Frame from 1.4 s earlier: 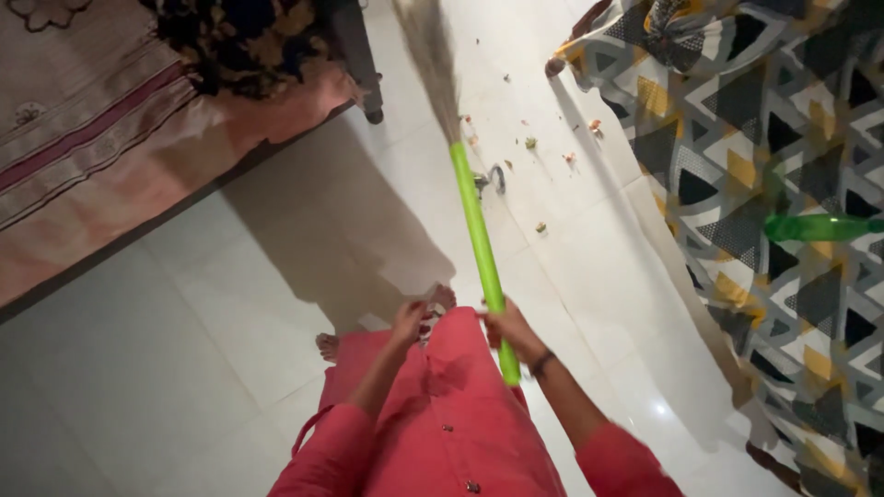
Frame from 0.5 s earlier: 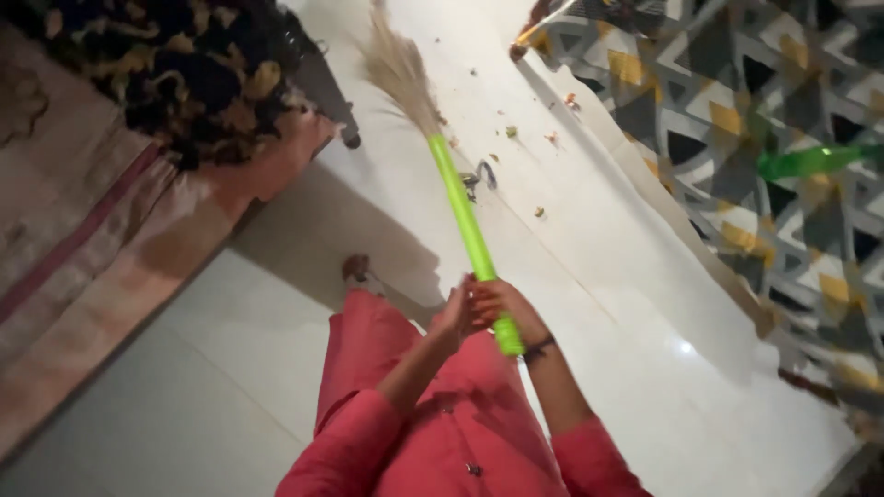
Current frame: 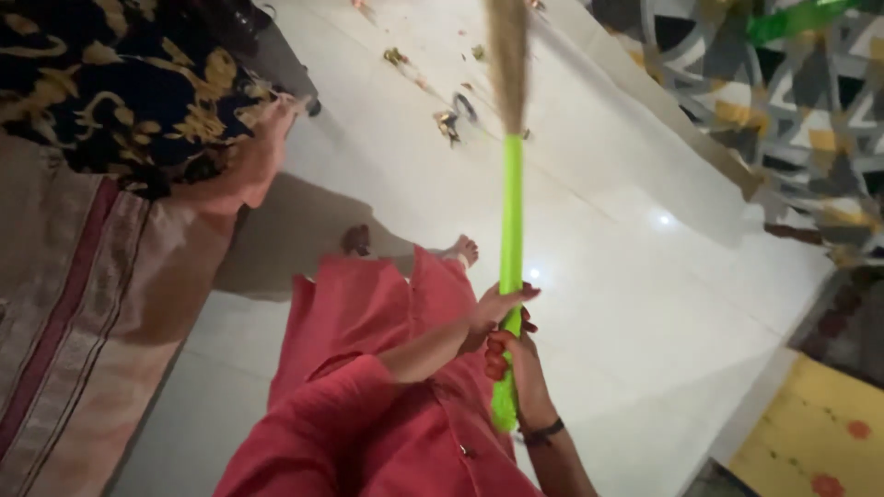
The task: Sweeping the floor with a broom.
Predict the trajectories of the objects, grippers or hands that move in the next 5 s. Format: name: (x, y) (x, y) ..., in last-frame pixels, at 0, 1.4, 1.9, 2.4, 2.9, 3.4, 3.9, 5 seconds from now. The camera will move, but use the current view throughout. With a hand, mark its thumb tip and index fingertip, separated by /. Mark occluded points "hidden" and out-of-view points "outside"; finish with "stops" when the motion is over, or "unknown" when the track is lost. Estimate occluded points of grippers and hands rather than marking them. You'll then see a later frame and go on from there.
grass broom with green handle: (512, 173) (387, 64) (572, 194) (546, 234) (390, 30) (515, 156) (491, 244) (604, 294)
left hand: (538, 290)/(528, 287) (432, 171)/(427, 175) (592, 320)/(569, 306) (543, 305)/(532, 310) (442, 130)/(425, 137) (563, 296)/(544, 286) (513, 335)/(503, 342) (574, 355)/(559, 361)
right hand: (496, 336)/(497, 337) (428, 222)/(425, 223) (595, 360)/(587, 344) (528, 314)/(518, 317) (434, 180)/(431, 181) (546, 331)/(542, 317) (500, 333)/(480, 327) (568, 361)/(565, 363)

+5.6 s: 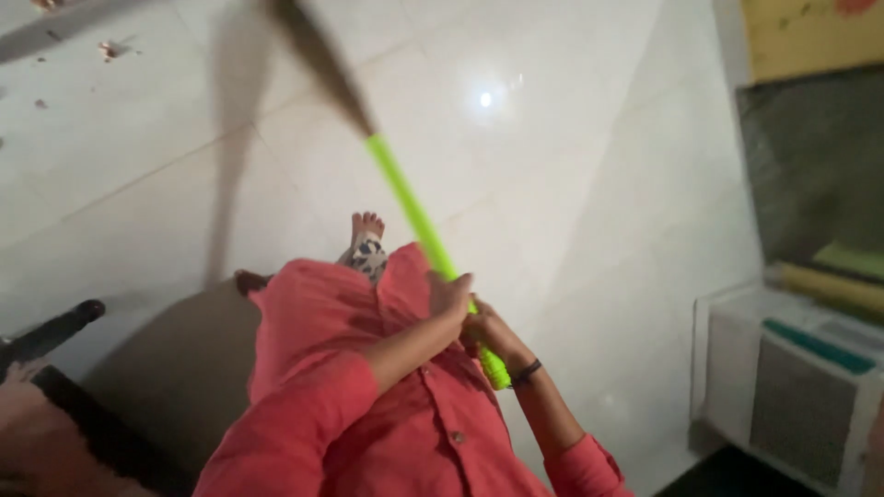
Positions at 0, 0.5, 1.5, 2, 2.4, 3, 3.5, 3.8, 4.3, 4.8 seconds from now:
grass broom with green handle: (388, 162) (549, 247) (249, 173) (339, 113) (426, 100) (119, 109) (244, 49) (331, 78) (131, 101) (373, 43)
left hand: (467, 275)/(445, 276) (527, 293)/(508, 296) (328, 230)/(333, 242) (447, 210)/(447, 219) (453, 171)/(447, 188) (241, 146)/(250, 157) (402, 110)/(390, 132) (411, 124)/(415, 135) (269, 127)/(263, 147) (420, 128)/(422, 142)
right hand: (459, 323)/(451, 300) (494, 279)/(488, 282) (331, 268)/(331, 271) (439, 255)/(434, 251) (423, 194)/(420, 202) (236, 172)/(254, 185) (411, 178)/(413, 169) (351, 160)/(351, 177) (282, 169)/(288, 171) (370, 136)/(365, 143)

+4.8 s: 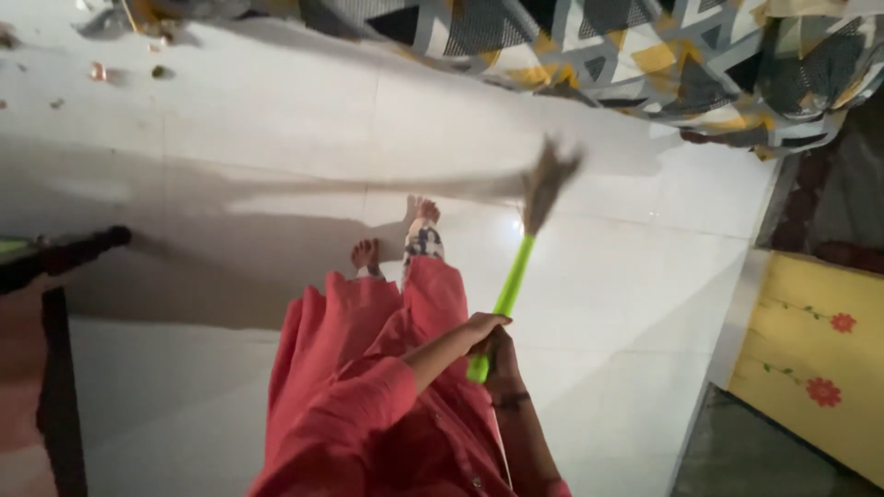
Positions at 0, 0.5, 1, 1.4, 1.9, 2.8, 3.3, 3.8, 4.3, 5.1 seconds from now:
grass broom with green handle: (522, 254) (532, 137) (360, 90) (407, 127) (295, 176) (183, 214) (77, 221) (16, 156) outside (7, 196)
left hand: (510, 323)/(502, 328) (503, 217)/(495, 199) (430, 178)/(418, 174) (525, 234)/(525, 235) (350, 244)/(351, 246) (276, 285)/(277, 263) (165, 255)/(173, 252) (145, 249)/(140, 230) (136, 209)/(135, 205) (136, 245)/(154, 248)
right hand: (482, 324)/(475, 327) (492, 212)/(478, 212) (421, 190)/(429, 183) (520, 254)/(516, 262) (350, 273)/(343, 279) (279, 326)/(282, 335) (171, 287)/(171, 296) (155, 296)/(159, 306) (149, 258)/(159, 272) (122, 286)/(127, 292)

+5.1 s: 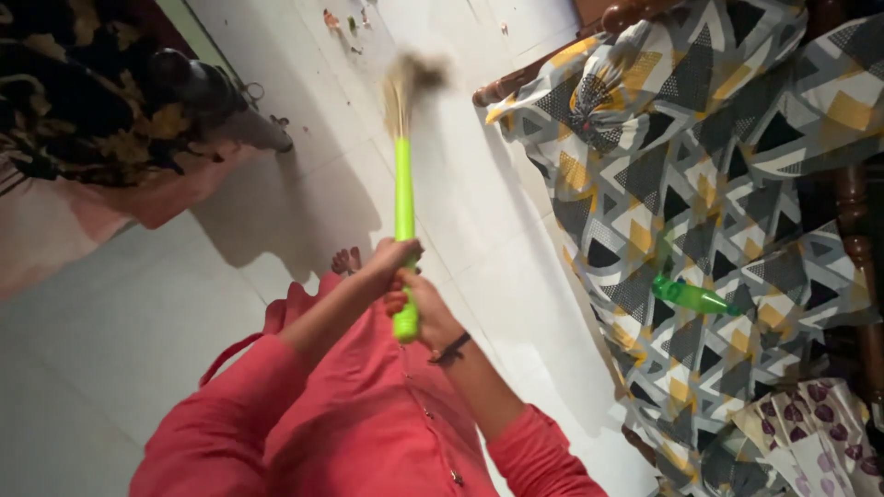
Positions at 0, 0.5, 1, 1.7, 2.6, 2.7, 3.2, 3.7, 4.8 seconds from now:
grass broom with green handle: (403, 166) (379, 203) (412, 54) (455, 64) (498, 40) outside (441, 80) outside (345, 297)
left hand: (421, 251)/(418, 258) (465, 309)/(451, 307) (482, 159)/(483, 172) (526, 110)/(533, 122) (570, 80)/(567, 92) (561, 67)/(551, 80) (551, 127)/(533, 148) (487, 49)/(470, 63) (415, 266)/(409, 281)
right hand: (399, 271)/(401, 279) (465, 359)/(464, 356) (488, 194)/(489, 200) (563, 129)/(566, 133) (599, 91)/(611, 95) (583, 99)/(594, 101) (580, 144)/(592, 150) (494, 66)/(506, 76) (446, 301)/(456, 303)

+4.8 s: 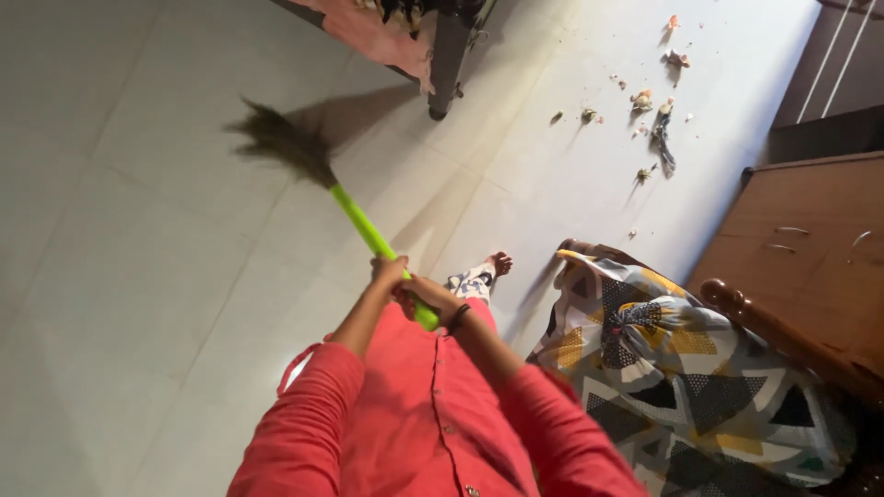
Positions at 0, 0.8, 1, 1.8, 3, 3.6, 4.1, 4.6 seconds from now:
grass broom with green handle: (348, 204) (540, 237) (583, 167) (650, 178) (545, 113) (601, 175) (639, 94) (692, 200)
left hand: (406, 258)/(388, 264) (570, 321)/(541, 310) (577, 278)/(553, 268) (645, 284)/(632, 286) (484, 160)/(477, 160) (501, 205)/(514, 190) (562, 137)/(550, 137) (617, 192)/(611, 185)
right hand: (398, 287)/(401, 298) (568, 341)/(569, 346) (568, 298)/(569, 305) (658, 290)/(654, 292) (495, 86)/(492, 89) (499, 154)/(488, 144) (542, 120)/(530, 113) (609, 169)/(609, 156)

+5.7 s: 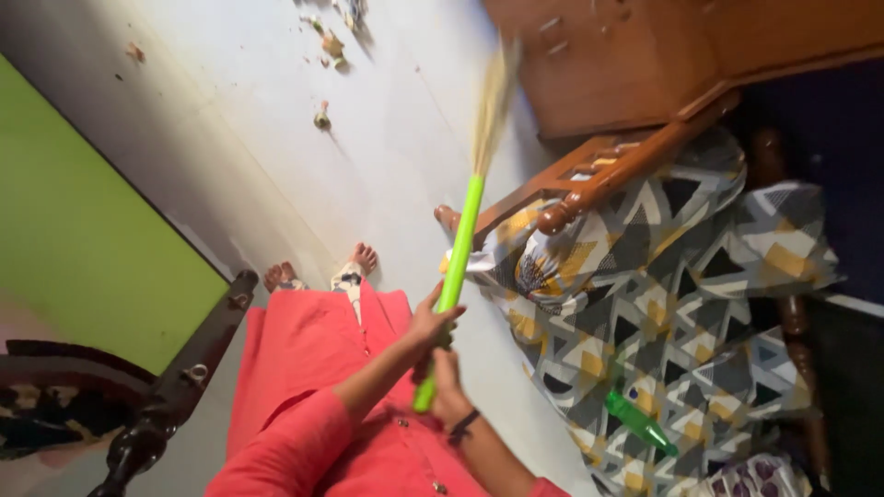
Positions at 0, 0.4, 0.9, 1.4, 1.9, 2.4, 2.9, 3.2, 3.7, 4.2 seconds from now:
grass broom with green handle: (471, 202) (374, 191) (438, 272) (314, 306) (357, 215) (340, 259) (434, 166) (441, 239) (327, 82) (320, 205)
left hand: (464, 309)/(442, 280) (393, 268)/(367, 244) (486, 405)/(481, 399) (334, 346)/(328, 330) (385, 310)/(377, 303) (352, 312)/(348, 324) (441, 267)/(431, 268) (423, 288)/(418, 296) (376, 183)/(368, 176) (318, 246)/(301, 222)
right hand: (431, 343)/(425, 351) (366, 297)/(363, 308) (452, 483)/(456, 479) (278, 417)/(280, 423) (351, 377)/(352, 385) (313, 334)/(312, 345) (421, 310)/(418, 320) (393, 281)/(388, 289) (366, 215)/(363, 227) (273, 287)/(268, 295)

